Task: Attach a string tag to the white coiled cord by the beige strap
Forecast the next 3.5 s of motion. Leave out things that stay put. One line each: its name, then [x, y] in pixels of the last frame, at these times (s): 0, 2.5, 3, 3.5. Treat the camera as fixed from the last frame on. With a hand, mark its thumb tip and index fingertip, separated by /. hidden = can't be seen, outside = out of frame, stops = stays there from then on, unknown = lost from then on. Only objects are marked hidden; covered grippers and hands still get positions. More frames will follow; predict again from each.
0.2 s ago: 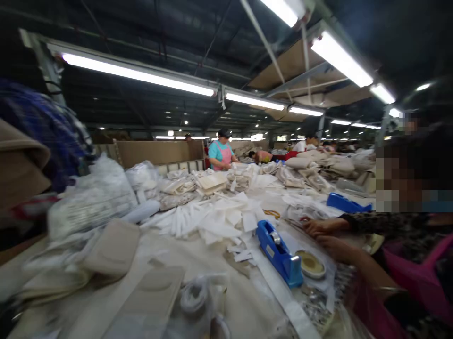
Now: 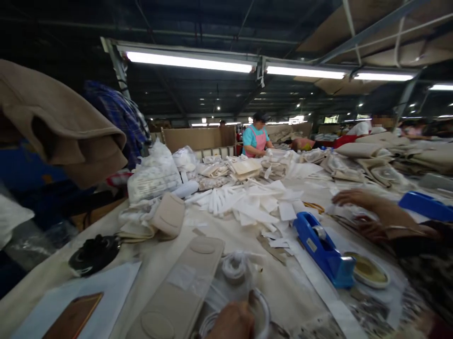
left hand: [246, 330]/[247, 334] outside outside outside/[206, 312]

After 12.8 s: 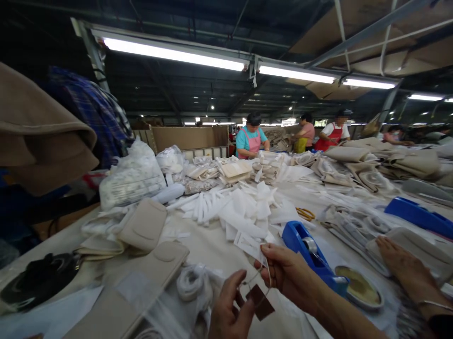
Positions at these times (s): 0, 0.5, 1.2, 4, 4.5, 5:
brown and white string tag: [258, 296] [238, 307] [247, 325] outside outside outside
left hand: [251, 298]/[243, 274] [231, 308]/[226, 323] [225, 307]/[218, 323] outside outside outside
right hand: [257, 248]/[261, 252] [251, 270]/[255, 269] [256, 313]/[260, 307] outside outside outside

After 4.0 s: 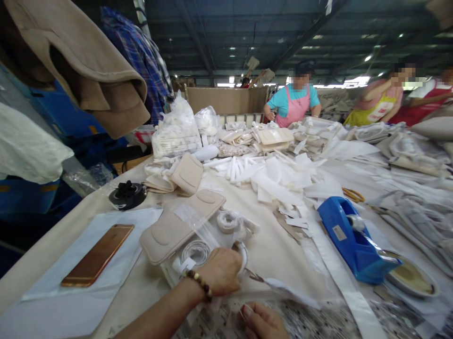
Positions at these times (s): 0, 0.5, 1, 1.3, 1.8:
brown and white string tag: [245, 313] [247, 294] [245, 297] [245, 300] [245, 306]
left hand: [234, 283]/[235, 277] [236, 271]/[237, 272] [235, 264]/[241, 269] [231, 269]/[237, 273] [241, 271]/[236, 266]
right hand: [247, 299]/[243, 318] [246, 275]/[252, 284] [242, 289]/[239, 288] [238, 305]/[238, 304] [241, 303]/[240, 299]

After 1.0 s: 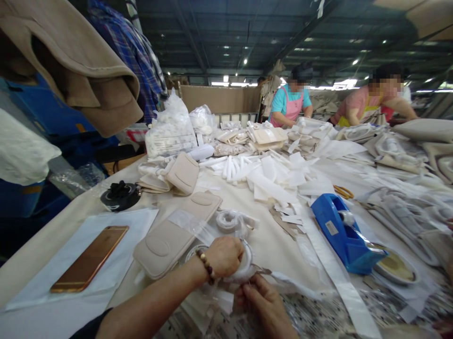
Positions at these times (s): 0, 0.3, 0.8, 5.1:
brown and white string tag: [243, 294] [243, 297] [244, 302] [240, 283]
left hand: [234, 262]/[239, 267] [230, 267]/[235, 271] [239, 269]/[235, 264] [237, 272]/[246, 256]
right hand: [241, 286]/[237, 285] [237, 302]/[237, 301] [240, 300]/[239, 296] unknown

